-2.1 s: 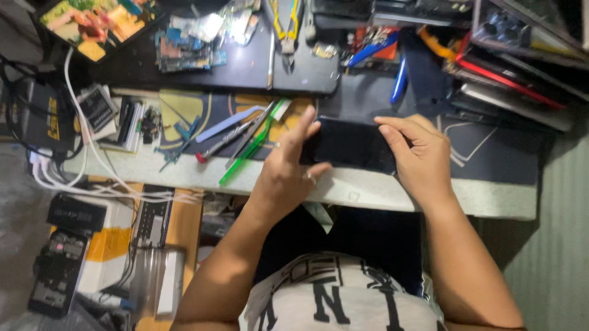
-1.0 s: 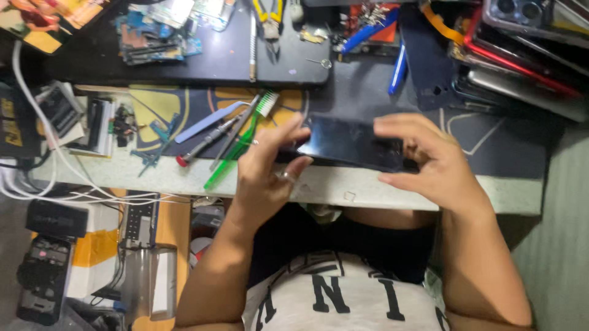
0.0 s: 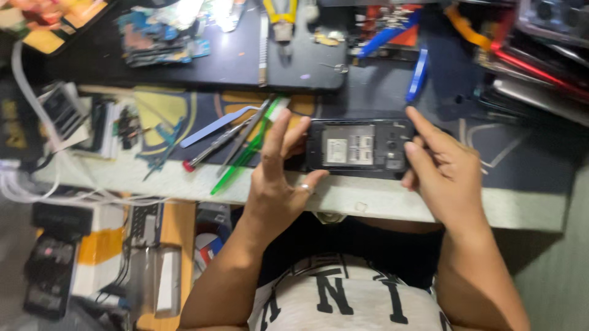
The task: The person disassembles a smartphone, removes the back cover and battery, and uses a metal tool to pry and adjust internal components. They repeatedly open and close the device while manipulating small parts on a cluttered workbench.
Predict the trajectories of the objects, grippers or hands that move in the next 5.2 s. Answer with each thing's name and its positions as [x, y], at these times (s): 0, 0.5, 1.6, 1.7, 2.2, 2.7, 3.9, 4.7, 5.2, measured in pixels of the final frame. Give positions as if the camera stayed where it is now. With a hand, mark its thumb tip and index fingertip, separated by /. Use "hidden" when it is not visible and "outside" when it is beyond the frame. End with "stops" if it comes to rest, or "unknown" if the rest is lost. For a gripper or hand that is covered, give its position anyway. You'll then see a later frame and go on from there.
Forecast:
black smartphone without back cover: [359, 145] [355, 146] [358, 145] [357, 146] [358, 147] [356, 146] [310, 150] stops
left hand: [327, 174]/[283, 118] [324, 177]/[266, 122] [316, 173]/[276, 124] [315, 172]/[276, 124] [316, 174]/[277, 127] [312, 173]/[278, 126] [201, 150]/[197, 150] [207, 123]/[201, 120] [204, 129]/[201, 132]
right hand: [408, 148]/[409, 114] [407, 143]/[405, 110] [406, 141]/[403, 121] [406, 142]/[402, 122] [406, 142]/[401, 125] [408, 139]/[398, 122] [310, 179]/[306, 152] [312, 169]/[306, 150] [313, 167]/[308, 149]

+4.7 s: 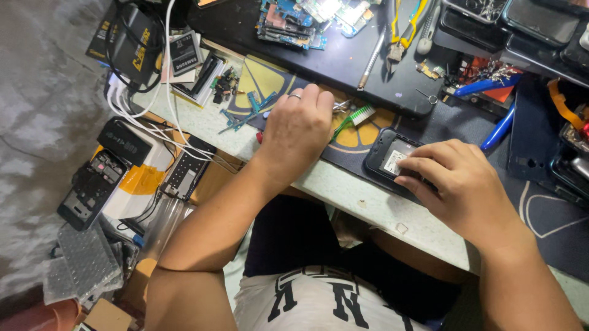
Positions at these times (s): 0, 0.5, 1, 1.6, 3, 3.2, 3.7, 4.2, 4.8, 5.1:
black smartphone without back cover: [405, 164] [405, 164] [405, 163] [407, 162] [429, 170] [428, 170] [427, 172] [439, 161] [442, 160] [445, 162]
metal pry tool: hidden hidden [333, 115] [330, 116] [363, 149] [360, 151] [363, 153] [360, 163] [367, 197] [361, 196]
left hand: [326, 113]/[324, 109] [326, 116]/[323, 118] [332, 114]/[322, 119] [327, 115]/[328, 111] [394, 145]/[395, 134] [389, 145]/[392, 135] [392, 149]/[393, 137] [395, 156]/[394, 145] [402, 172]/[392, 172] [397, 169]/[398, 162]
right hand: [401, 183]/[404, 166] [402, 183]/[406, 165] [403, 185]/[406, 165] [405, 185]/[408, 164] [437, 170]/[436, 139] [439, 171]/[438, 140] [437, 172]/[436, 142] [439, 175]/[443, 141] [437, 177]/[439, 145] [440, 176]/[439, 144]

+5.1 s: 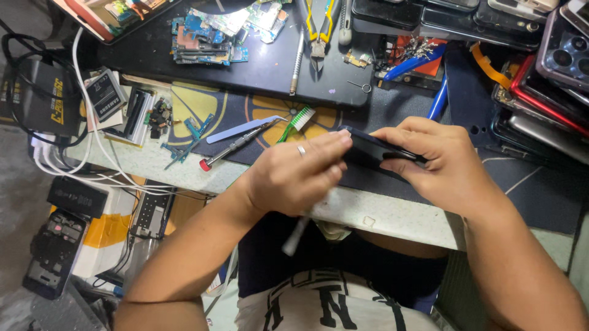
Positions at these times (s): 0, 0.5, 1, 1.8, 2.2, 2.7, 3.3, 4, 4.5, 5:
metal pry tool: [313, 204] [319, 210] [299, 166] [312, 173] [320, 166] [318, 169] [343, 213] [353, 141] [338, 173] [344, 212]
left hand: [336, 171]/[333, 165] [345, 169]/[330, 172] [334, 146]/[335, 140] [345, 149]/[349, 149] [357, 147]/[358, 144] [356, 157]/[355, 148] [366, 171]/[345, 179] [351, 149]/[363, 139] [370, 155]/[367, 151] [364, 181]/[350, 184]
right hand: [382, 166]/[371, 135] [385, 163]/[377, 130] [385, 155]/[383, 136] [384, 154]/[385, 143] [386, 155]/[384, 144] [386, 160]/[386, 150] [384, 159]/[388, 149] [386, 162]/[388, 150] [383, 153]/[383, 142] [382, 157]/[388, 140]

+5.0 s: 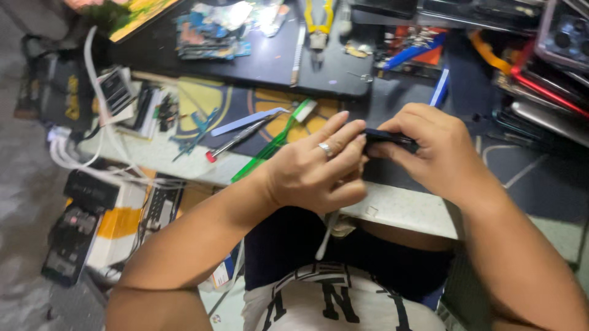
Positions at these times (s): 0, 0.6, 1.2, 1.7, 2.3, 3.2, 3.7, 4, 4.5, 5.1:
black smartphone without back cover: [375, 139] [379, 146] [377, 142] [382, 137] [366, 137] [366, 131] [362, 130] [362, 131] [371, 134] [383, 127]
metal pry tool: [337, 204] [340, 183] [353, 102] [394, 131] [430, 149] [434, 135] [432, 137] [431, 137] [438, 111] [442, 82]
light blue curved tweezers: [248, 120] [248, 120] [248, 120] [248, 120] [248, 120] [256, 111] [263, 109] [264, 116] [267, 109] [332, 131]
green toothbrush: [274, 143] [274, 143] [274, 143] [274, 143] [274, 143] [274, 143] [274, 143] [271, 146] [257, 149] [257, 149]
left hand: [357, 173]/[343, 176] [353, 162]/[358, 157] [367, 130]/[356, 115] [376, 143]/[384, 116] [352, 140]/[356, 135] [252, 117]/[251, 117] [259, 117]/[258, 116] [267, 122]/[256, 116] [259, 118]/[262, 107] [316, 141]/[340, 108]
right hand: [377, 149]/[383, 132] [387, 151]/[385, 136] [373, 155]/[379, 128] [357, 150]/[376, 101] [388, 135]/[391, 129] [393, 129]/[393, 126] [394, 134]/[389, 125] [391, 133]/[387, 127] [397, 119]/[396, 119] [397, 108]/[396, 108]

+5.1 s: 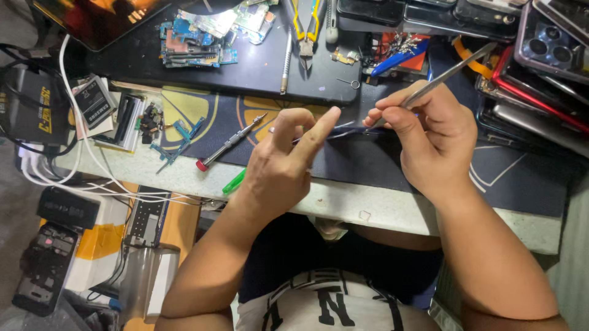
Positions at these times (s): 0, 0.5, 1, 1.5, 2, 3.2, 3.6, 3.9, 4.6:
metal pry tool: [433, 85] [435, 79] [436, 81] [438, 80] [435, 80] [378, 200] [423, 157] [444, 134] [457, 124]
light blue curved tweezers: [322, 134] [323, 145] [321, 141] [326, 141] [330, 144] hidden hidden [351, 121] [343, 124]
left hand: [308, 145]/[334, 111] [319, 153]/[339, 142] [317, 152]/[333, 138] [317, 152]/[339, 138] [341, 155]/[331, 154] [323, 134]/[332, 138] [327, 129]/[332, 133] [323, 131]/[333, 132] [340, 135]/[338, 135]
right hand: [389, 110]/[388, 110] [392, 104]/[393, 105] [393, 104]/[392, 103] [391, 107]/[393, 107] [391, 107]/[393, 106] [352, 174]/[359, 164] [384, 138]/[390, 131] [397, 123]/[404, 121] [400, 121]/[411, 116]

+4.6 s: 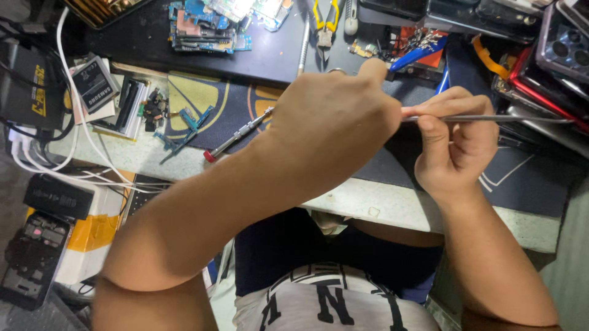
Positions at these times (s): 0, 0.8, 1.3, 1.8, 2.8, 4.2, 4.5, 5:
black smartphone without back cover: [407, 122] [394, 121] [393, 141] [396, 128] [396, 118] stops
metal pry tool: [479, 118] [474, 114] [439, 128] [473, 101] [422, 184] [405, 186] [389, 183] [401, 185]
light blue curved tweezers: [366, 112] [356, 115] [353, 123] [350, 130] [349, 118] [369, 111] [371, 110] hidden
left hand: [362, 123]/[359, 123] [347, 131]/[344, 134] [372, 132]/[378, 138] [336, 129]/[349, 130] [335, 114]/[345, 116] [341, 114]/[348, 113] [344, 111]/[348, 112] [349, 117]/[353, 112]
right hand: [422, 112]/[431, 109] [421, 113]/[427, 110] [401, 136]/[407, 144] [434, 114]/[432, 116] [375, 159]/[390, 145] [377, 171]/[390, 153] [366, 166]/[381, 157] [368, 166]/[384, 155]

